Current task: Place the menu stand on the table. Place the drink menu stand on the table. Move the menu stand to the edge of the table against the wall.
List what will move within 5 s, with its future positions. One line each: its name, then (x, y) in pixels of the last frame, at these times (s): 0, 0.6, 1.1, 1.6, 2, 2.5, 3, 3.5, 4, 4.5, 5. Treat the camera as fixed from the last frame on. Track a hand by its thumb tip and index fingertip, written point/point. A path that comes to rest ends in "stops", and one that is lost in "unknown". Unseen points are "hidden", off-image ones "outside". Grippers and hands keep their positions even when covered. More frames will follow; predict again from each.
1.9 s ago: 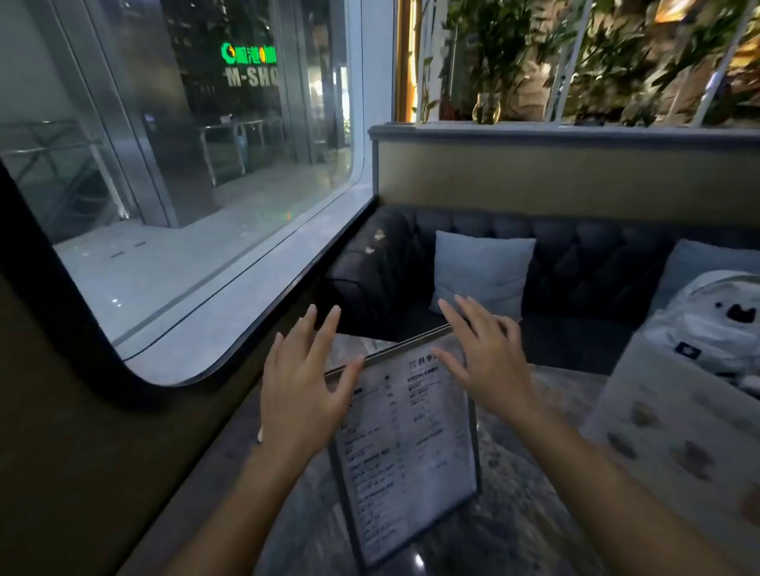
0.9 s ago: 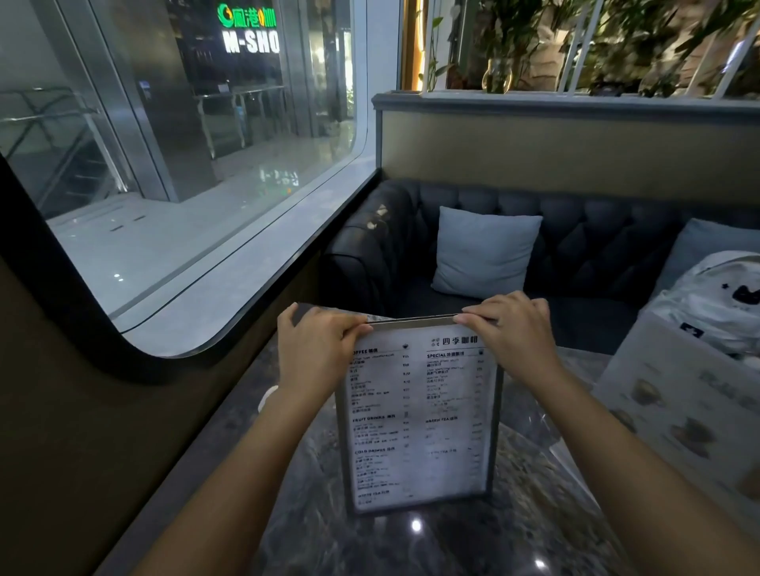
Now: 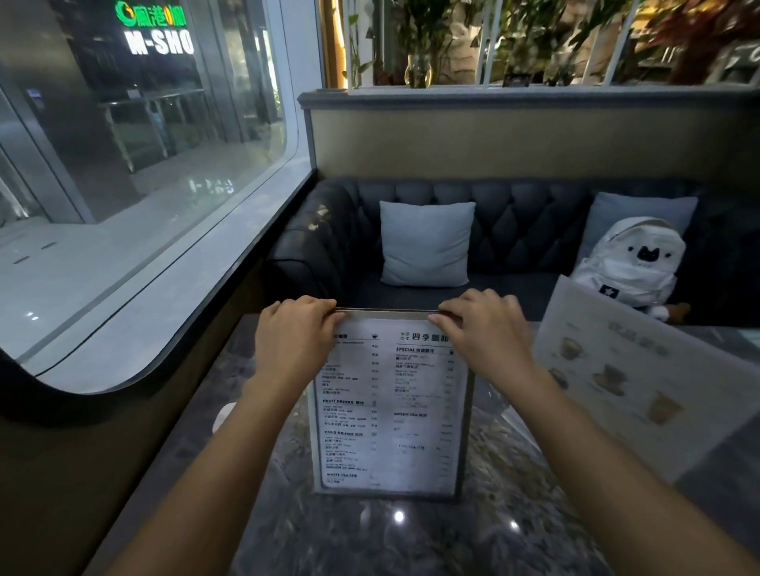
metal-framed text menu stand: (389, 406) (392, 401) (392, 401) (392, 401) (392, 401) (392, 401) (392, 401) (392, 401) (389, 400) (379, 401) (240, 434)
acrylic illustrated drink menu stand: (617, 386) (617, 386) (615, 402) (608, 402) (600, 405) (601, 410) (611, 404) stops
left hand: (339, 304)/(334, 292) (537, 283)/(533, 284) (580, 295)/(609, 282) (572, 305)/(614, 301) (580, 329)/(613, 325) (599, 328)/(596, 302) (401, 289)/(392, 261) (322, 358)/(300, 322) (317, 419)/(316, 405) (304, 431)/(304, 424) (160, 510)/(152, 504)
right hand: (432, 306)/(439, 299) (631, 331)/(622, 324) (737, 370)/(704, 345) (739, 355)/(709, 333) (715, 333)/(697, 318) (704, 333)/(696, 307) (509, 309)/(507, 282) (460, 352)/(482, 321) (455, 409)/(455, 404) (446, 405)/(445, 402) (325, 403)/(320, 406)

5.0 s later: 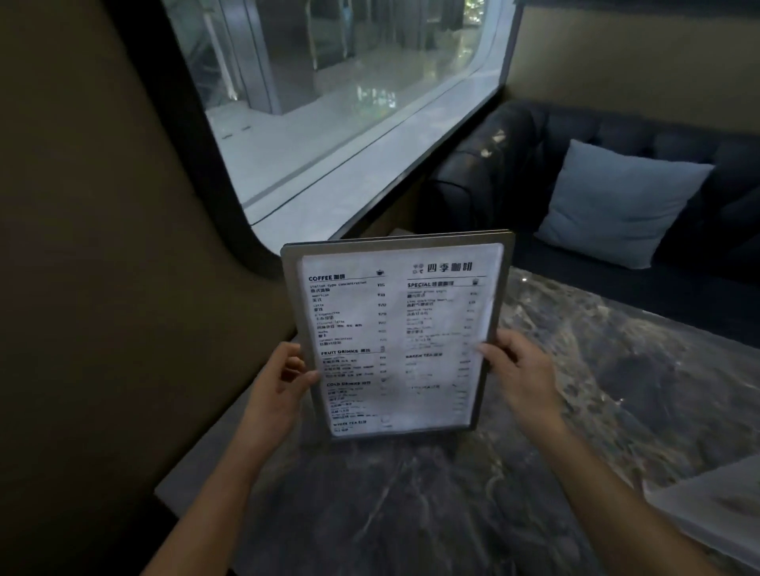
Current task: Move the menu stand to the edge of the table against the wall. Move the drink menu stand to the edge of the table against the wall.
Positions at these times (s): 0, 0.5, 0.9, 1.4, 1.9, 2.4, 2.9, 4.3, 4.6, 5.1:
metal-framed text menu stand: (398, 338) (242, 390) (200, 421) (202, 421) (221, 408) (199, 392) (173, 374) (144, 381) stops
acrylic illustrated drink menu stand: (712, 511) (712, 511) (712, 511) (712, 511) (712, 511) (712, 511) (712, 511) (712, 511) (712, 511) outside
left hand: (318, 371)/(315, 364) (182, 471)/(172, 469) (158, 517)/(146, 511) (177, 530)/(145, 514) (211, 553)/(197, 537) (187, 530)/(173, 523) (179, 508)/(166, 503) (561, 482)/(521, 445) (672, 516)/(624, 463) (710, 476)/(713, 450)
right hand: (479, 342)/(476, 344) (336, 345)/(338, 349) (302, 350)/(299, 349) (307, 362)/(310, 347) (337, 414)/(338, 406) (317, 395)/(321, 394) (297, 374)/(302, 377) (651, 526)/(658, 490) outside outside

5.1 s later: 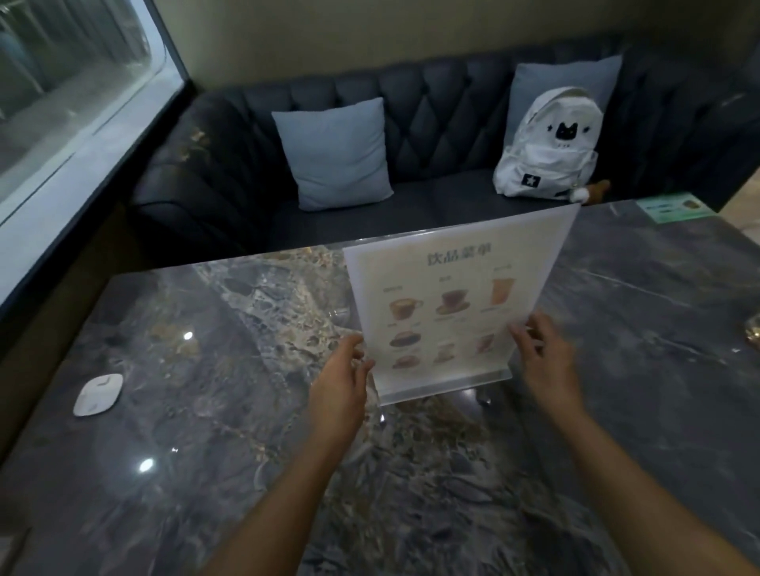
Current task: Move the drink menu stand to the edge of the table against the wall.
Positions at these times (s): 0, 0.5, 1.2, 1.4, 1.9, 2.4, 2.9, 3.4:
acrylic illustrated drink menu stand: (449, 309) (373, 290) (14, 344) outside outside outside outside outside
left hand: (369, 359)/(365, 338) (300, 341)/(308, 329) outside outside outside outside outside outside
right hand: (510, 325)/(509, 315) (454, 298)/(450, 301) (188, 306)/(188, 309) (123, 315)/(124, 322) (83, 329)/(80, 338) (44, 331)/(27, 341) outside outside

